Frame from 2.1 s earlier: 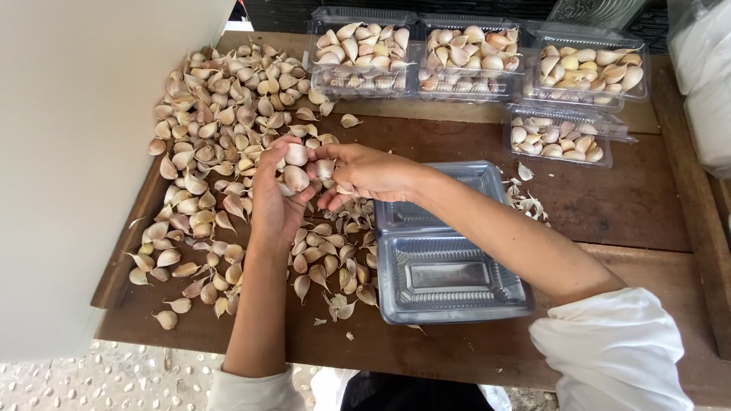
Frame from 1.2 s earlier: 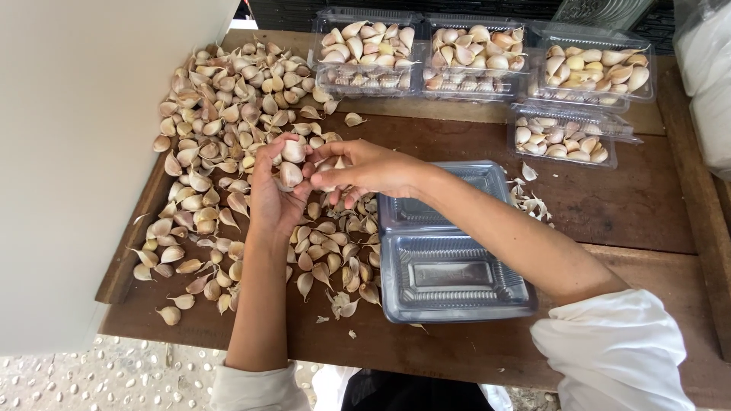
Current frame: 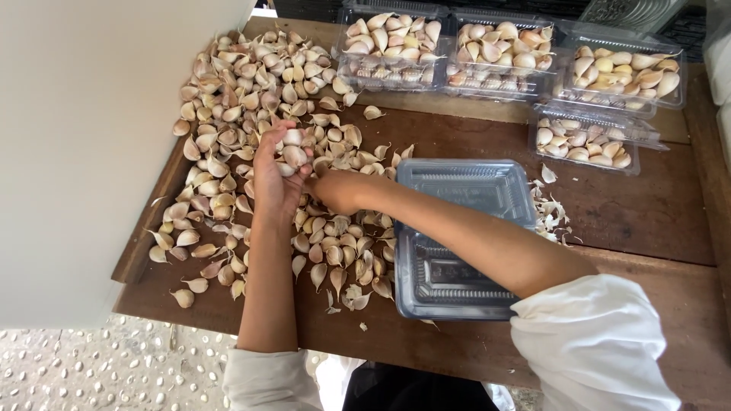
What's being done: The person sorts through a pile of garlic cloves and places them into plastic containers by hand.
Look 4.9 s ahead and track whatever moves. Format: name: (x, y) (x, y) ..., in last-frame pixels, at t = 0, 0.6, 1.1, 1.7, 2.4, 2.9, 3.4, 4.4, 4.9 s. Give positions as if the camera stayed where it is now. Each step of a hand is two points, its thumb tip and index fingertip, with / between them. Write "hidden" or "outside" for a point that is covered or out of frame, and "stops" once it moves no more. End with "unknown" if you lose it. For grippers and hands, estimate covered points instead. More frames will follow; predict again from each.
handful of garlic cloves: (291, 152) (297, 155) (320, 158) (426, 224) (474, 267) (453, 257) (460, 267) (454, 256) hidden
large white garlic clove: hidden hidden hidden (449, 214) (524, 263) (499, 272) (500, 279) (514, 253) (517, 256)
yellowish garlic clove: hidden hidden hidden hidden (503, 243) (480, 230) (486, 240) (494, 253) (500, 269)
left hand: (283, 128)/(291, 125) (294, 130)/(300, 125) (302, 126)/(331, 127) (438, 189)/(456, 191) (503, 235)/(515, 234) (472, 228)/(493, 224) (481, 235)/(494, 237) (491, 247)/(499, 245) (496, 264)/(500, 263)
right hand: (328, 209)/(323, 203) (345, 223)/(329, 218) (360, 172)/(368, 180) (458, 227)/(450, 197) (549, 274)/(525, 263) (517, 287)/(497, 265) (506, 282)/(510, 274) (516, 277)/(506, 265) (523, 282)/(521, 276)

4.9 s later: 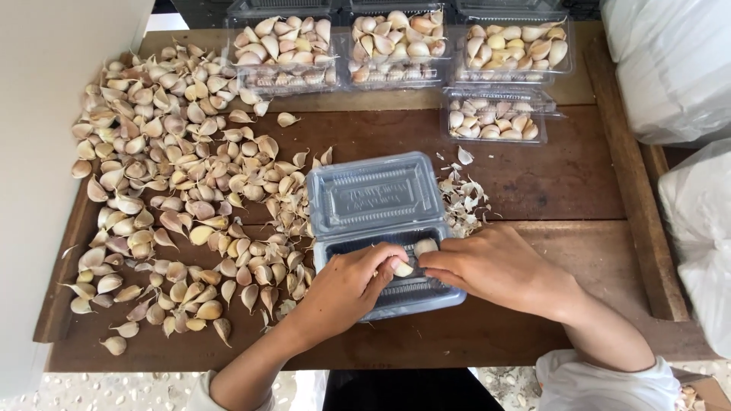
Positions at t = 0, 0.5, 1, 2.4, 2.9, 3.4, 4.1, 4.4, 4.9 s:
handful of garlic cloves: hidden hidden hidden hidden (352, 245) (355, 250) (368, 251) (366, 253) (370, 264)
yellowish garlic clove: (401, 267) (409, 267) (400, 267) (416, 268) (418, 269) (418, 276) (428, 274) stops
pale pink garlic clove: hidden hidden hidden hidden hidden hidden (379, 245) (385, 248) (395, 257)
small pink garlic clove: hidden hidden hidden hidden hidden hidden hidden (441, 250) (427, 243)
left hand: (394, 264)/(401, 261) (400, 268)/(408, 253) (405, 267)/(384, 273) (402, 276)/(411, 264) (376, 248)/(387, 219) (370, 240)/(384, 211) (381, 243)/(401, 239) (388, 250)/(400, 239) (403, 269)/(408, 254)
right hand: (429, 273)/(429, 267) (435, 256)/(438, 253) (428, 257)/(436, 249) (433, 258)/(433, 245) (440, 251)/(427, 242) (422, 280)/(423, 273) (429, 246)/(417, 257) (433, 228)/(422, 239) (415, 249)/(405, 237)

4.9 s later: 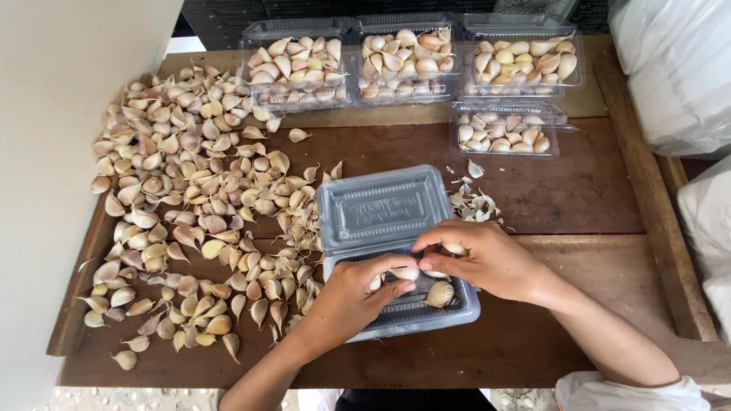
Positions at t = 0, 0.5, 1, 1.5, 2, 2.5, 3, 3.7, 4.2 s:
handful of garlic cloves: (379, 280) (376, 282) (377, 284) (378, 286) (379, 285) (367, 280) (359, 273) (367, 265) (376, 283)
yellowish garlic clove: (440, 295) (440, 295) (440, 295) (440, 295) (440, 295) (440, 295) (440, 295) (424, 294) (421, 299)
pale pink garlic clove: (404, 273) (400, 279) (407, 282) (416, 276) stops
small pink garlic clove: (437, 259) (424, 251) (416, 255) (423, 254) stops
cream garlic clove: (455, 247) (453, 249) hidden hidden hidden (470, 256) (464, 250) (440, 283) hidden
left hand: (413, 286)/(417, 270) (397, 272)/(404, 263) (418, 303)/(413, 270) (411, 289)/(410, 282) (417, 285)/(412, 259) (403, 277)/(406, 267) (361, 280)/(386, 255) (378, 262)/(401, 246) (397, 282)/(408, 286)
right hand: (425, 265)/(414, 252) (429, 255)/(415, 248) (431, 271)/(418, 258) (433, 265)/(431, 256) (446, 264)/(439, 257) (446, 267)/(425, 248) (450, 263)/(428, 241) (431, 300)/(413, 280) (431, 305)/(419, 295)

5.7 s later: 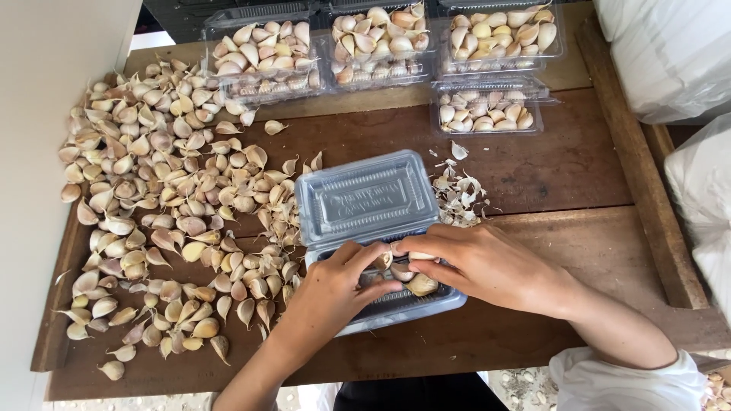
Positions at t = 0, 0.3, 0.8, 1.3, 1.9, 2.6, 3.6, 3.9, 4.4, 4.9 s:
handful of garlic cloves: (380, 261) (369, 269) (363, 271) (353, 279) (350, 279) (328, 292) hidden hidden hidden hidden
cream garlic clove: (421, 256) (421, 254) (386, 257) stops
left hand: (398, 290)/(391, 251) (371, 287)/(379, 266) (369, 277)/(371, 267) (357, 282)/(355, 277) (350, 279)/(344, 276) (356, 287)/(367, 270) (368, 286)/(373, 273) (372, 288)/(383, 260) (371, 312)/(357, 318) (376, 310)/(381, 308)
right hand: (416, 270)/(394, 249) (415, 269)/(398, 254) (396, 274)/(410, 274) (463, 264)/(406, 264) (410, 292)/(380, 278) (407, 291)/(383, 282) (417, 296)/(383, 296) (426, 281)/(399, 270) (421, 278)/(410, 264) (424, 277)/(421, 278)

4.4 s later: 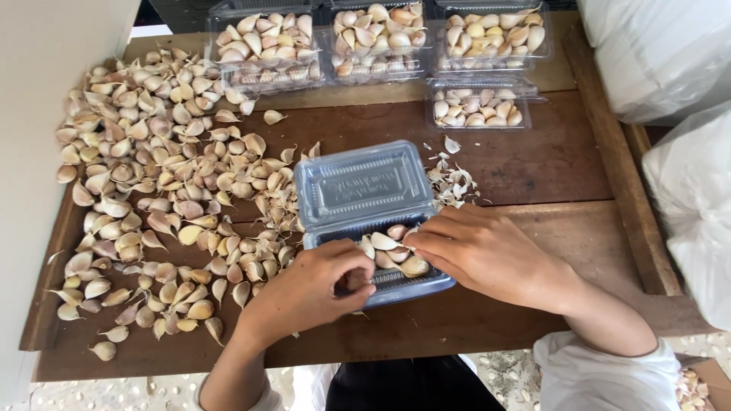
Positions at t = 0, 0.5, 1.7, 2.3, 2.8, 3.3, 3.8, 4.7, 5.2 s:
left hand: (370, 289)/(357, 294) (375, 286)/(379, 284) (364, 262)/(371, 252) (368, 259)/(371, 254) (219, 198)/(223, 184) (208, 232)/(217, 223) (185, 232)/(192, 219) (210, 226)/(215, 218) (214, 238)/(216, 225)
right hand: (418, 255)/(408, 242) (421, 253)/(418, 256) (414, 243)/(398, 247) (404, 252)/(392, 254) (356, 244)/(358, 252) (271, 229)/(250, 235) (244, 235)/(211, 247) (244, 221)/(233, 230) (235, 246)/(232, 228)

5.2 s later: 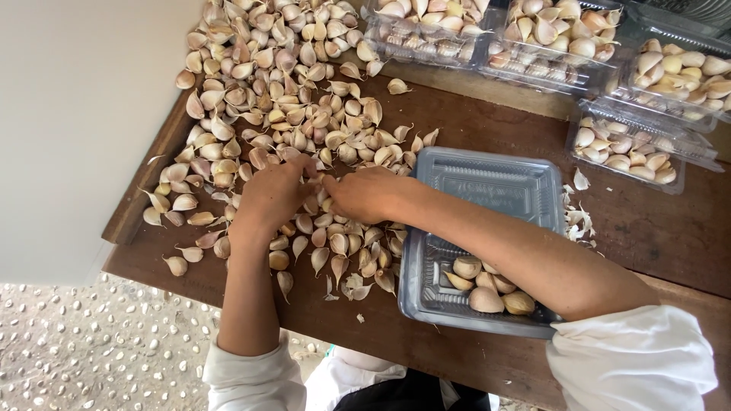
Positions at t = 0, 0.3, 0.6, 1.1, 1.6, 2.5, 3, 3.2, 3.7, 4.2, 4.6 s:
handful of pale garlic cloves: hidden (315, 182) (317, 192) (306, 177) (319, 175) (350, 170) (393, 198) (428, 216) (442, 260) (447, 258) (449, 254)
few yellow and tan garlic cloves: hidden hidden hidden (345, 181) (390, 149) (455, 172) (532, 207) (542, 216) hidden hidden hidden
left hand: (311, 194)/(315, 181) (321, 203)/(330, 176) (317, 214)/(321, 190) (303, 172)/(311, 169) (324, 186)/(317, 180) (347, 172)/(377, 146) (400, 192)/(428, 178) (444, 203)/(467, 197) (450, 254)/(481, 250) (455, 249)/(441, 274) (464, 273)/(466, 256)
right hand: (334, 211)/(331, 189) (332, 217)/(333, 197) (337, 228)/(338, 206) (352, 183)/(357, 182) (395, 136)/(380, 156) (434, 173)/(418, 179) (527, 223)/(501, 201) (527, 230)/(502, 225) (477, 260)/(470, 221) (471, 265)/(464, 236) (474, 269)/(465, 231)

